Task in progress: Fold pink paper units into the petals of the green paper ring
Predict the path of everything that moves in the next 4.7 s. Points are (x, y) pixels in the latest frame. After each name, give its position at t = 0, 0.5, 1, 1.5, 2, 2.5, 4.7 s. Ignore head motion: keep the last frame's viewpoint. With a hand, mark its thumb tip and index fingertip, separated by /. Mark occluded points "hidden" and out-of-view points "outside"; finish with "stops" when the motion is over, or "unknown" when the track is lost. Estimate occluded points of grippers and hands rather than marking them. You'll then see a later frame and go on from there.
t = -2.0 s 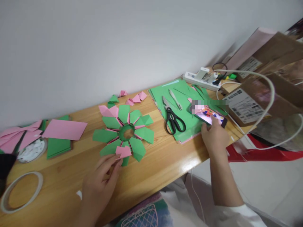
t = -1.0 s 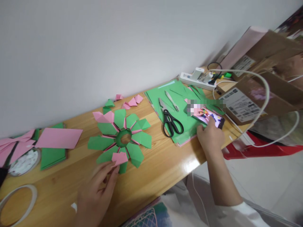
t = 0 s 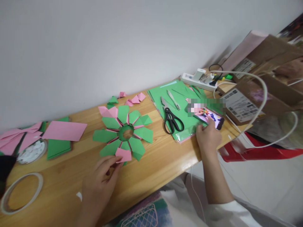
folded pink paper unit: (124, 154) (118, 159) (116, 168) (118, 171) (123, 166) (124, 164) (108, 162)
left hand: (120, 163)/(121, 160) (117, 171)/(119, 169) (117, 180)/(117, 184) (119, 181)/(118, 188) (124, 177)/(123, 186) (126, 173)/(125, 181) (110, 172)/(115, 174)

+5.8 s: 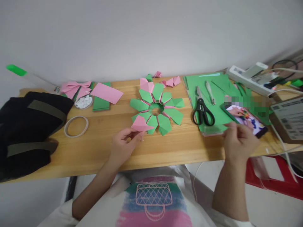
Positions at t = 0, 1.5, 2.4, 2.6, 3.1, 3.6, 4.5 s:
folded pink paper unit: (141, 124) (152, 130) stops
left hand: (143, 132)/(143, 134) (145, 131)/(150, 132) stops
right hand: (228, 123)/(222, 127) (163, 127)/(163, 128) (164, 127)/(162, 126) stops

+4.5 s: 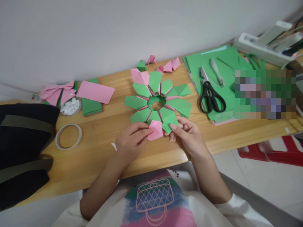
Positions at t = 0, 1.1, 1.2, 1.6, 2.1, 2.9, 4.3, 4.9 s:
folded pink paper unit: (155, 130) (156, 130) (156, 130) (156, 130) (157, 132) (161, 134) (156, 132) (157, 133)
left hand: (147, 131)/(153, 132) (148, 132)/(153, 132) (147, 132)/(153, 133) (147, 132)/(153, 133) (148, 133)/(153, 134) (153, 135)/(156, 136) (149, 134)/(154, 134) (148, 133)/(154, 136)
right hand: (170, 125)/(167, 122) (169, 125)/(166, 121) (169, 125)/(166, 121) (169, 125)/(166, 122) (170, 125)/(165, 121) (170, 126)/(166, 118) (168, 129)/(170, 115) (167, 129)/(169, 115)

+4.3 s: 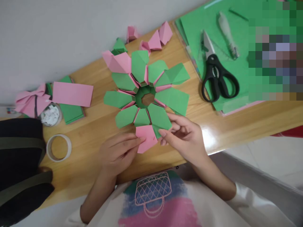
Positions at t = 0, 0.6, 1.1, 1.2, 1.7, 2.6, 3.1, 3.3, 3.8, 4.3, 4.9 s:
folded pink paper unit: (146, 137) (148, 137) (150, 136) (151, 136) (157, 137) (153, 138) (154, 140) (155, 141) (155, 143) (156, 142) (142, 152)
green paper ring with petals: (145, 96) (145, 97) (146, 95) (145, 95) (144, 97) (143, 98) (144, 99) (144, 100) (146, 99) (145, 99) (146, 108)
left hand: (138, 141)/(144, 141) (138, 139)/(145, 142) (144, 141)/(147, 139) (144, 141)/(146, 139) (149, 143)/(153, 140) (145, 141)/(151, 135) (146, 145)/(154, 135) (147, 144)/(155, 135) (146, 145)/(154, 138) (147, 142)/(153, 135) (140, 145)/(140, 145)
right hand: (159, 134)/(161, 115) (158, 133)/(160, 115) (164, 123)/(161, 122) (167, 117)/(162, 123) (167, 118)/(165, 124) (159, 126)/(168, 142) (161, 125)/(170, 142) (161, 126)/(171, 142) (159, 127)/(169, 137) (159, 127)/(169, 140) (151, 142)/(161, 157)

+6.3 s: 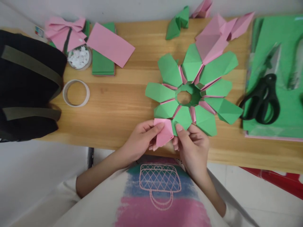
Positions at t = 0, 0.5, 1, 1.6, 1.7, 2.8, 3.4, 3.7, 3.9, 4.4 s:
folded pink paper unit: (163, 132) (163, 132) (164, 134) (165, 133) (165, 132) (168, 134) stops
left hand: (167, 123)/(164, 134) (165, 124)/(163, 135) (168, 126)/(166, 135) (169, 127)/(166, 136) (168, 126)/(166, 135) (175, 127)/(169, 135) (160, 127)/(157, 126) (163, 120)/(156, 117) (163, 118)/(157, 119) (162, 114)/(158, 116)
right hand: (176, 125)/(181, 140) (175, 126)/(178, 139) (175, 125)/(177, 141) (175, 124)/(178, 142) (175, 125)/(178, 142) (176, 127)/(178, 137) (186, 126)/(183, 136) (173, 128)/(171, 131) (169, 130)/(171, 130) (172, 132)/(174, 134)

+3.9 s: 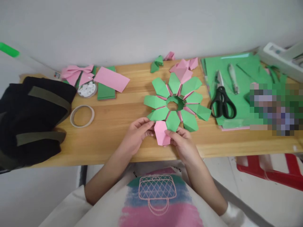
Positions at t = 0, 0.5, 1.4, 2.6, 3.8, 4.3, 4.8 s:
folded pink paper unit: (162, 133) (163, 134) (184, 156) (188, 156) (188, 154) (188, 154) (186, 155)
green paper ring with petals: (175, 104) (175, 105) (174, 122) stops
left hand: (157, 122)/(152, 125) (156, 119)/(153, 123) (167, 153)/(166, 152) (170, 153)/(166, 151) (174, 145)/(165, 152) (174, 147)/(168, 152) (173, 145)/(165, 151)
right hand: (163, 131)/(165, 132) (165, 133)/(168, 135) (177, 158)/(180, 160) (179, 158)/(181, 154) (179, 149)/(181, 161) (178, 148)/(180, 160) (182, 151)/(188, 165)

